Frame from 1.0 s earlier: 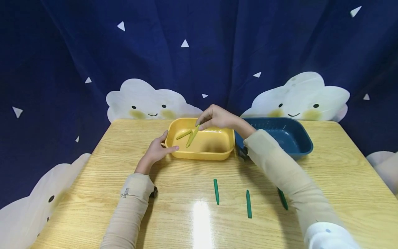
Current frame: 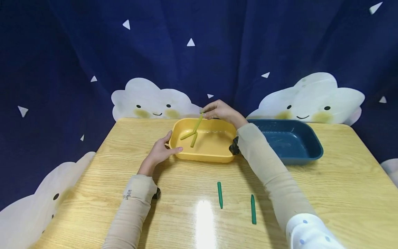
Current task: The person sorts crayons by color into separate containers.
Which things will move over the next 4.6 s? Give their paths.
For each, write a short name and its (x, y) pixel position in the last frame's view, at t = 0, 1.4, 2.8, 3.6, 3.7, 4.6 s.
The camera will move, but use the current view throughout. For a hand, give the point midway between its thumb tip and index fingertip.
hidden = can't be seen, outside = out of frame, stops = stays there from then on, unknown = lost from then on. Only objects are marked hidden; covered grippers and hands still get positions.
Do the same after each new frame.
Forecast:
yellow crayon: (198, 124) (200, 141) stops
right hand: (203, 114) (204, 132) (201, 119) (205, 116) (205, 116) (212, 118)

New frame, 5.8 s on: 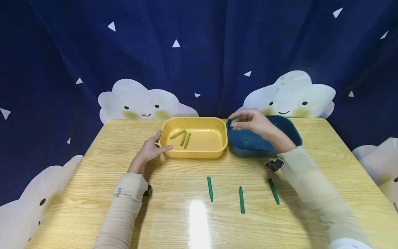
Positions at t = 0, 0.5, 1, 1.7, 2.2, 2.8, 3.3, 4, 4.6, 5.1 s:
left hand: (168, 138) (166, 135) (173, 141) (182, 146) (185, 148) (195, 158) (210, 166) (215, 175) (210, 180) (209, 182)
right hand: (232, 122) (246, 128) (263, 132) (288, 136) (300, 136) (298, 138) stops

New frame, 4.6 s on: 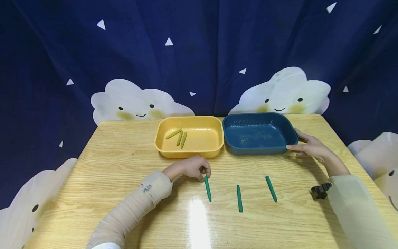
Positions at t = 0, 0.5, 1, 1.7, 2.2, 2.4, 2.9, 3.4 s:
green crayon: (208, 189) (210, 189) (219, 170) (231, 138) (239, 123) (241, 116) (250, 106) (255, 94)
left hand: (207, 180) (206, 182) (212, 165) (224, 136) (232, 118) (235, 112) (244, 102) (248, 91)

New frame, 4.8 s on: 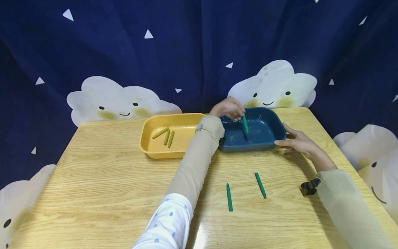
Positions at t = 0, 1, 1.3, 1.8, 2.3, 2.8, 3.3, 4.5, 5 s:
green crayon: (245, 122) (250, 107) (249, 121) (250, 134) (257, 136) stops
left hand: (247, 113) (248, 99) (250, 113) (252, 124) (262, 112) (254, 114) (242, 129) (231, 185) (230, 192)

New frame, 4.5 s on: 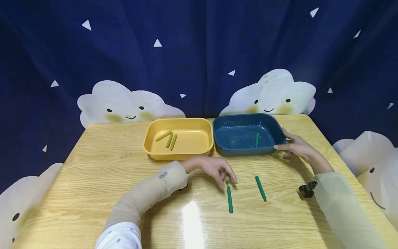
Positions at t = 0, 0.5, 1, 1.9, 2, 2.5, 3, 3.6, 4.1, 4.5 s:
green crayon: (230, 199) (230, 199) (229, 200) (238, 179) (238, 176) (244, 162) (248, 145) (254, 122) (260, 106) (257, 102)
left hand: (232, 186) (230, 193) (226, 193) (233, 172) (234, 170) (239, 156) (242, 140) (247, 118) (256, 100) (254, 96)

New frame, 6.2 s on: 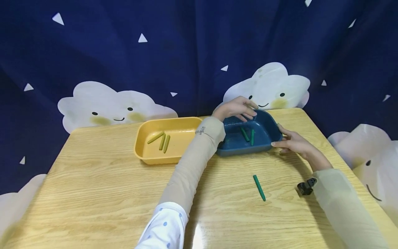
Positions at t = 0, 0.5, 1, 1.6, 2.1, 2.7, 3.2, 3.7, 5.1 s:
green crayon: (259, 187) (259, 187) (259, 187) (259, 187) (259, 187) (259, 187) (259, 187) (259, 189) (266, 151)
left hand: (259, 111) (257, 113) (248, 127) (246, 146) (257, 167) (261, 175) (261, 179) (254, 181) (262, 143)

